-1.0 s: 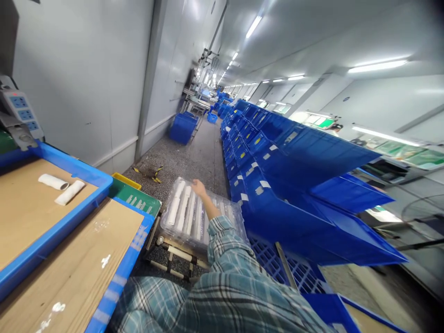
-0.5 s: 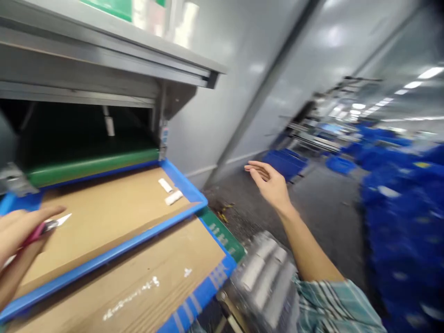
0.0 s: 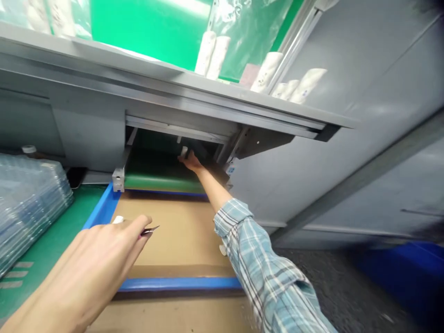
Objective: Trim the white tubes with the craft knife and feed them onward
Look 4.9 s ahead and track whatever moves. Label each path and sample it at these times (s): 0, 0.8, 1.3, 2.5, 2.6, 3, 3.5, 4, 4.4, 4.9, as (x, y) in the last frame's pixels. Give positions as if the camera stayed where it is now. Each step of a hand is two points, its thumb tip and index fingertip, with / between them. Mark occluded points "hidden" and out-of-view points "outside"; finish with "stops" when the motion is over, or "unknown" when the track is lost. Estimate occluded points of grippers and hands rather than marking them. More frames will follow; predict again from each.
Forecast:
pink craft knife: (144, 232) (141, 242) (146, 246) (142, 243) (142, 244) (141, 243) (139, 242) (149, 239) (159, 232) (161, 239)
white patterned tube: (184, 153) (194, 235) (197, 233) (188, 227) (188, 228) (188, 229) (190, 228) (188, 225) (189, 233) (185, 242)
left hand: (138, 233)/(139, 236) (176, 239)/(172, 227) (177, 235)/(178, 219) (175, 233)/(176, 215) (176, 233)/(177, 215) (173, 232)/(176, 216) (173, 232)/(172, 214) (169, 237)/(161, 219) (176, 236)/(156, 245) (187, 247)/(155, 250)
right hand: (174, 155)/(177, 150) (194, 255)/(192, 222) (197, 250)/(194, 222) (191, 241)/(187, 203) (187, 243)/(184, 211) (189, 242)/(184, 217) (189, 238)/(195, 207) (179, 233)/(177, 215) (185, 238)/(176, 221) (185, 244)/(175, 231)

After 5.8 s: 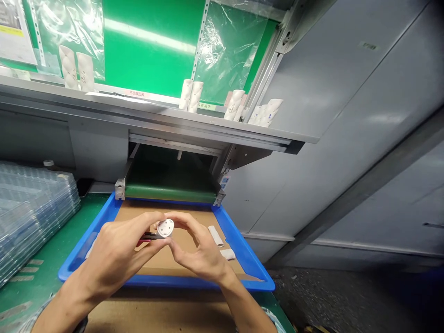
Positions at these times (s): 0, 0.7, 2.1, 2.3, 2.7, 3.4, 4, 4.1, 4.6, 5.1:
pink craft knife: (146, 238) (150, 228) (148, 240) (152, 241) (155, 237) (161, 229) (160, 229) (159, 229) stops
white patterned tube: (165, 228) (164, 231) (167, 231) (166, 233) (173, 227) (175, 232) (171, 230) stops
left hand: (166, 236)/(167, 218) (170, 237)/(147, 234) (164, 235)/(168, 219) (172, 242)/(158, 233) (148, 221)/(160, 208) (158, 237)/(170, 222) (157, 235)/(170, 222) (157, 234)/(168, 224) (154, 233)/(167, 224) (154, 233)/(165, 226)
right hand: (165, 241)/(161, 216) (164, 240)/(155, 218) (168, 238)/(168, 217) (162, 240)/(161, 222) (172, 234)/(170, 213) (177, 237)/(172, 219) (178, 233)/(166, 218) stops

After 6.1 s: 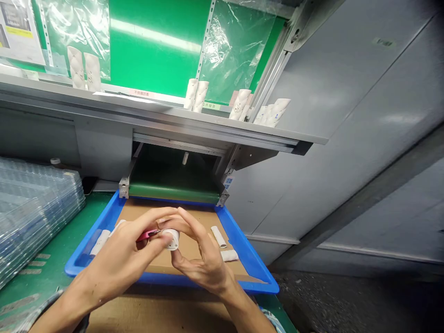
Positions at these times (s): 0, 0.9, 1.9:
white patterned tube: (170, 239) (176, 221) (172, 228)
left hand: (167, 230)/(172, 212) (166, 231)/(161, 218) (174, 234)/(148, 240)
right hand: (173, 242)/(181, 206) (175, 229)/(173, 201) (171, 231)/(169, 218)

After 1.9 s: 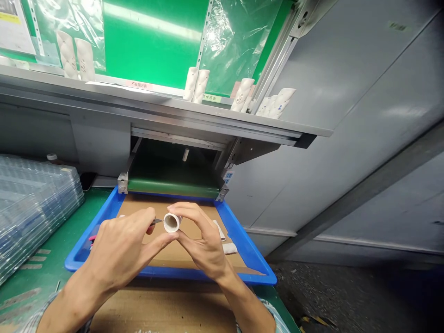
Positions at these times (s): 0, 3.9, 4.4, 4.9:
pink craft knife: (151, 225) outside (100, 314) (88, 275)
white patterned tube: (186, 154) (186, 154) (179, 154) (228, 244)
left hand: (173, 229)/(147, 235) outside/(132, 300) (126, 266)/(139, 243) (124, 264)/(128, 235)
right hand: (170, 226)/(169, 214) (198, 178)/(194, 173) (172, 159)/(174, 158) (181, 226)/(170, 211)

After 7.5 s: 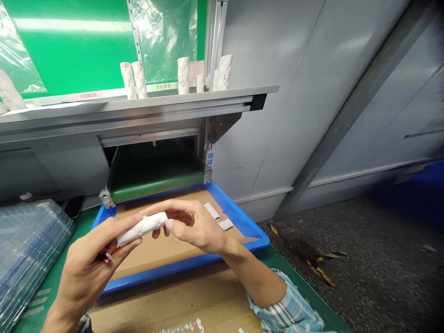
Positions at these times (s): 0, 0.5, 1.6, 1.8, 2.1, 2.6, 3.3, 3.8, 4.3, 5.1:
pink craft knife: (107, 256) (106, 255) (96, 246) (97, 248) (97, 249) (93, 252) (104, 241) stops
white patterned tube: (142, 228) (142, 228) (137, 222) (136, 224) (135, 225) (138, 226) (134, 225) (135, 221) (133, 224) (137, 224)
left hand: (136, 239)/(138, 218) (137, 239)/(140, 219) (136, 230)/(132, 215) (136, 230)/(134, 215) (136, 232)/(134, 217) (137, 232)/(133, 215) (127, 222)/(134, 221) (130, 226)/(134, 215) (131, 225)/(135, 214) (134, 228)/(136, 217)
right hand: (161, 229)/(141, 217) (170, 230)/(142, 219) (154, 225)/(144, 214) (155, 227)/(142, 216) (155, 228)/(142, 218) (155, 229)/(142, 219) (149, 231)/(140, 215) (156, 212)/(143, 204) (148, 227)/(143, 212) (145, 230)/(142, 212)

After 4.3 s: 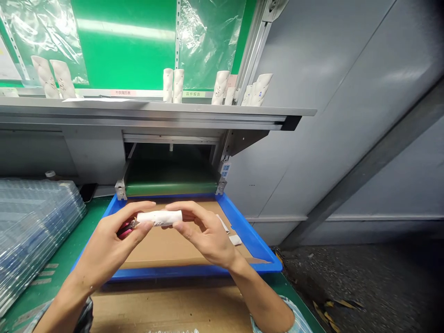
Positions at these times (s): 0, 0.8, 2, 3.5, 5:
pink craft knife: (127, 228) (128, 229) (140, 225) (149, 235) (137, 238)
left hand: (154, 219)/(155, 210) (156, 223)/(156, 212) (152, 220)/(155, 217) (161, 231)/(150, 245) (160, 230)/(160, 214)
right hand: (172, 224)/(166, 209) (167, 226)/(163, 209) (162, 227)/(156, 215) (165, 228)/(154, 214) (160, 235)/(158, 215)

